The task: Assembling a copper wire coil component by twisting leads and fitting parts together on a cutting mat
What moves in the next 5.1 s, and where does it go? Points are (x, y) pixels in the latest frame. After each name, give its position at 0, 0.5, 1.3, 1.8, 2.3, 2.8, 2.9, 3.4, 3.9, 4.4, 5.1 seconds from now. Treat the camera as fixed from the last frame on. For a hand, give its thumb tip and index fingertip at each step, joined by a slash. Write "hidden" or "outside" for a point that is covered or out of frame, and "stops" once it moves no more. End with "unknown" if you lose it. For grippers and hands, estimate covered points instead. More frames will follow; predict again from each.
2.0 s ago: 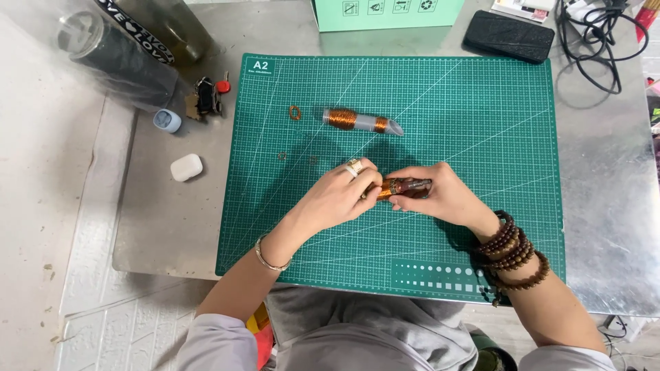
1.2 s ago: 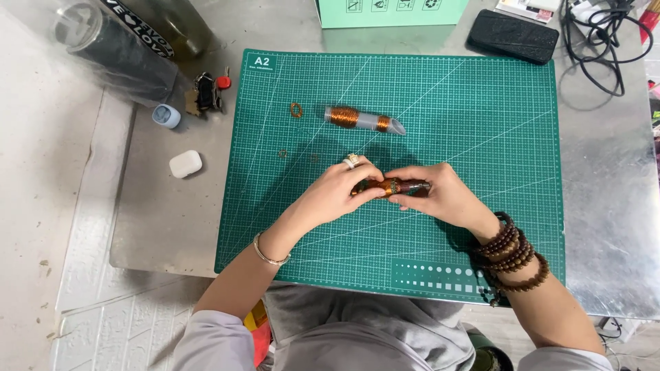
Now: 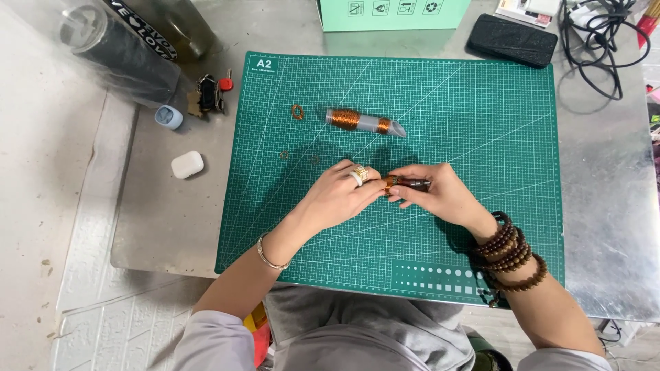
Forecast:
left hand: (381, 191)/(380, 188) (381, 189)/(380, 185) (380, 189)/(381, 185) (382, 189)/(383, 184) (382, 186)/(387, 175) (376, 180)/(381, 175) (377, 182)/(382, 177) (366, 180)/(375, 173) (371, 188)/(374, 183) (379, 185)/(380, 185) (379, 188)/(382, 178)
right hand: (392, 194)/(385, 176) (392, 189)/(385, 176) (393, 194)/(386, 177) (391, 192)/(386, 176) (402, 185)/(393, 167) (406, 183)/(395, 166) (407, 183)/(396, 166) (414, 182)/(401, 167) (416, 180)/(402, 166) (404, 179)/(395, 167) (403, 180)/(394, 174)

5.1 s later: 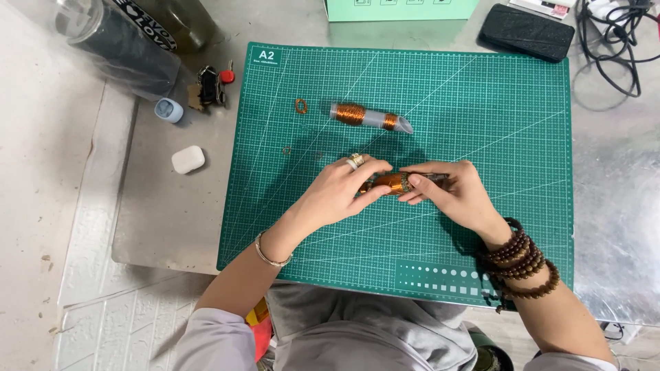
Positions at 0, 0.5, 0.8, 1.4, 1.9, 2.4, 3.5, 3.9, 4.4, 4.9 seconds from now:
left hand: (385, 187)/(388, 176) (383, 183)/(391, 177) (381, 180)/(387, 175) (373, 182)/(377, 181) (372, 180)/(369, 183) (374, 180)/(367, 184) (377, 178)/(371, 186) (372, 178)/(367, 183) (376, 176)/(372, 184) (377, 180)/(370, 184)
right hand: (411, 179)/(401, 173) (410, 185)/(400, 169) (414, 183)/(402, 167) (432, 190)/(421, 185) (420, 183)/(407, 184) (415, 186)/(401, 167) (416, 183)/(414, 179) stops

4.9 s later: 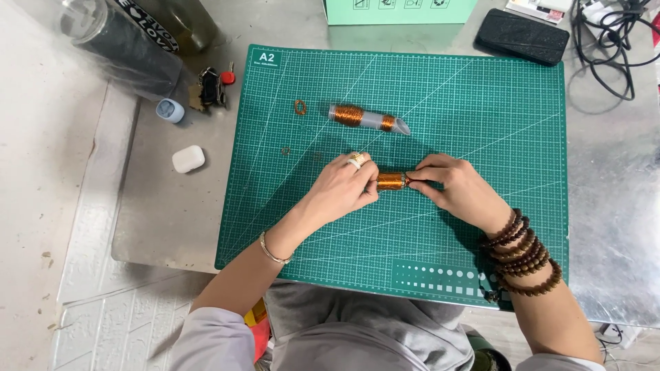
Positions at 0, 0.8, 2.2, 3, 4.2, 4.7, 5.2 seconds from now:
left hand: (374, 181)/(367, 185) (354, 161)/(355, 161) (387, 178)/(391, 175) (390, 180)/(399, 168) (397, 177)/(399, 170) (387, 178)/(394, 173) (396, 188)/(387, 186)

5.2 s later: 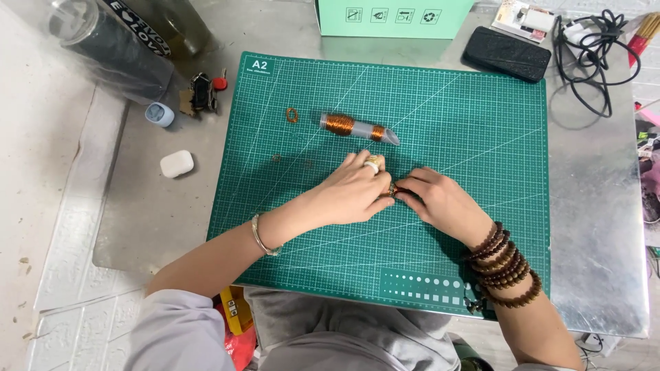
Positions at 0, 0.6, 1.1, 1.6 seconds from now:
left hand: (385, 198)/(377, 196) (388, 194)/(385, 205) (378, 178)/(377, 191) (370, 189)/(361, 182)
right hand: (398, 195)/(398, 191) (404, 197)/(406, 194) (389, 199)/(391, 178) (375, 194)/(386, 178)

